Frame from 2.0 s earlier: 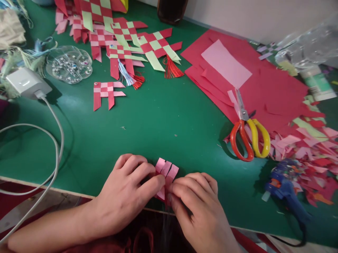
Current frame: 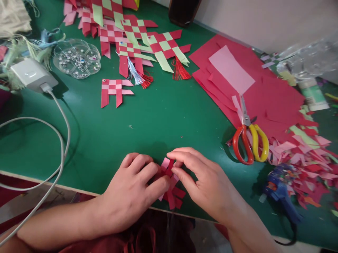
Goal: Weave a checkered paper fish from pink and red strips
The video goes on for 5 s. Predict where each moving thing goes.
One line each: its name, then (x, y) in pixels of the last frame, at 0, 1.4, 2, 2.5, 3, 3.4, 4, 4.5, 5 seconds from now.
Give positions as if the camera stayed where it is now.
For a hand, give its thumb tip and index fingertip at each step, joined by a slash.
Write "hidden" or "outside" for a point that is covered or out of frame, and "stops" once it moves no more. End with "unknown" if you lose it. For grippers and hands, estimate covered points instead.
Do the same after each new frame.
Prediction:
left hand: (163, 182)/(167, 180) (165, 184)/(170, 172) (164, 182)/(170, 172) (164, 180)/(170, 166) (161, 179)/(161, 179) (162, 180)/(168, 173) (163, 180)/(170, 173) (165, 181)/(168, 173) (163, 181)/(168, 171)
right hand: (178, 165)/(166, 156) (179, 196)/(172, 199) (183, 187)/(174, 184) (182, 183)/(170, 179) (183, 169)/(178, 158) (194, 183)/(185, 174) (194, 185)/(188, 175) (197, 188)/(190, 176) (183, 188)/(184, 176)

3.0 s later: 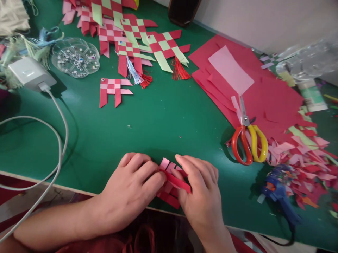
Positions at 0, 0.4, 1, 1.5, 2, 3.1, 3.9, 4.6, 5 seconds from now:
pink and red woven paper fish: (169, 182) (170, 183) (171, 184) (171, 183) (170, 183) (168, 187) (164, 211) (180, 189) (178, 179)
left hand: (160, 179)/(160, 179) (161, 180)/(167, 173) (161, 181)/(169, 173) (163, 181)/(167, 173) (161, 181)/(167, 171) (153, 203)/(163, 195) (151, 215)/(165, 210) (171, 198)/(177, 174) (173, 195)/(176, 165)
right hand: (181, 169)/(177, 158) (192, 183)/(183, 174) (193, 185)/(186, 175) (195, 188)/(189, 176) (182, 188)/(182, 176) (176, 208)/(173, 193) (177, 222)/(167, 219) (192, 196)/(183, 189) (186, 199)/(185, 175)

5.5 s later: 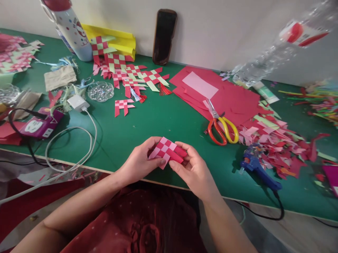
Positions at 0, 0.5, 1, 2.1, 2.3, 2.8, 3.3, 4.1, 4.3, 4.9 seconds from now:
pink and red woven paper fish: (166, 150) (166, 151) (163, 158) (163, 161) stops
left hand: (164, 161)/(165, 144) (164, 161)/(164, 144) (154, 168)/(158, 146) (150, 187)/(159, 170) (150, 187)/(160, 170) (155, 188)/(164, 170) (156, 187)/(164, 169) (157, 188)/(163, 168) (158, 188)/(165, 167) (160, 191)/(169, 162)
right hand: (171, 160)/(175, 144) (171, 152)/(173, 155) (167, 159)/(170, 161) (177, 170)/(172, 164) (167, 182)/(162, 175) (171, 185)/(166, 177) (173, 175)/(170, 170) (171, 152)/(173, 153) stops

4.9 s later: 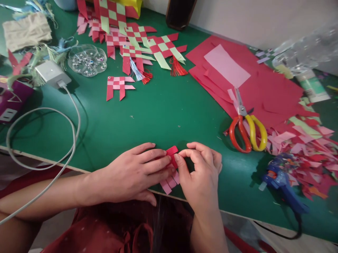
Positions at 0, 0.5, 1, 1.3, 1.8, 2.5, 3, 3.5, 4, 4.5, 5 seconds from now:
left hand: (159, 206)/(173, 169) (159, 202)/(175, 171) (157, 174)/(173, 168) (159, 173)/(172, 167) (154, 203)/(169, 177) (150, 203)/(166, 177) (151, 203)/(167, 177) (150, 216)/(167, 181) (151, 207)/(164, 175) (159, 174)/(165, 158) (159, 169)/(164, 163)
right hand: (177, 154)/(179, 156) (187, 158)/(187, 152) (170, 191)/(167, 187) (170, 191)/(165, 188) (173, 197)/(170, 187) (185, 201)/(182, 201) (172, 199)/(165, 190) (173, 198)/(166, 190) (173, 199)/(165, 190) (172, 197)/(166, 190) (183, 168)/(178, 157)

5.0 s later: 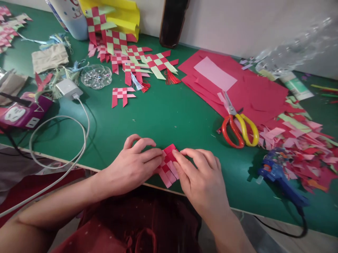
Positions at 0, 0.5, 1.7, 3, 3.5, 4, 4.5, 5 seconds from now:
left hand: (159, 164)/(164, 159) (161, 162)/(166, 153) (159, 163)/(163, 153) (160, 164)/(163, 153) (156, 164)/(160, 155) (163, 178)/(171, 174) (170, 187)/(183, 178) (162, 165)/(169, 157)
right hand: (180, 162)/(175, 153) (174, 158)/(170, 149) (174, 146)/(172, 143) (171, 145)/(168, 147) (172, 146)/(168, 147) (182, 156)/(181, 147) stops

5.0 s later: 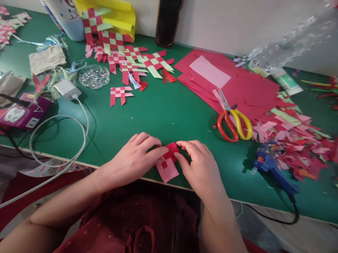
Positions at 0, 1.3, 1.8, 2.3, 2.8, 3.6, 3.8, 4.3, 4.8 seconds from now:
left hand: (160, 160)/(167, 152) (160, 183)/(167, 165) (159, 185)/(166, 166) (158, 185)/(166, 164) (158, 181)/(164, 165) (158, 180)/(163, 166) (159, 180)/(163, 167) (159, 180)/(160, 167) (162, 158)/(165, 146)
right hand: (178, 151)/(176, 144) (176, 167)/(177, 161) (171, 164)/(172, 162) (174, 161)/(172, 160) (172, 151)/(168, 149) (175, 143)/(175, 138) (175, 145)/(173, 141) (172, 145)/(169, 143) (176, 142)/(172, 137)

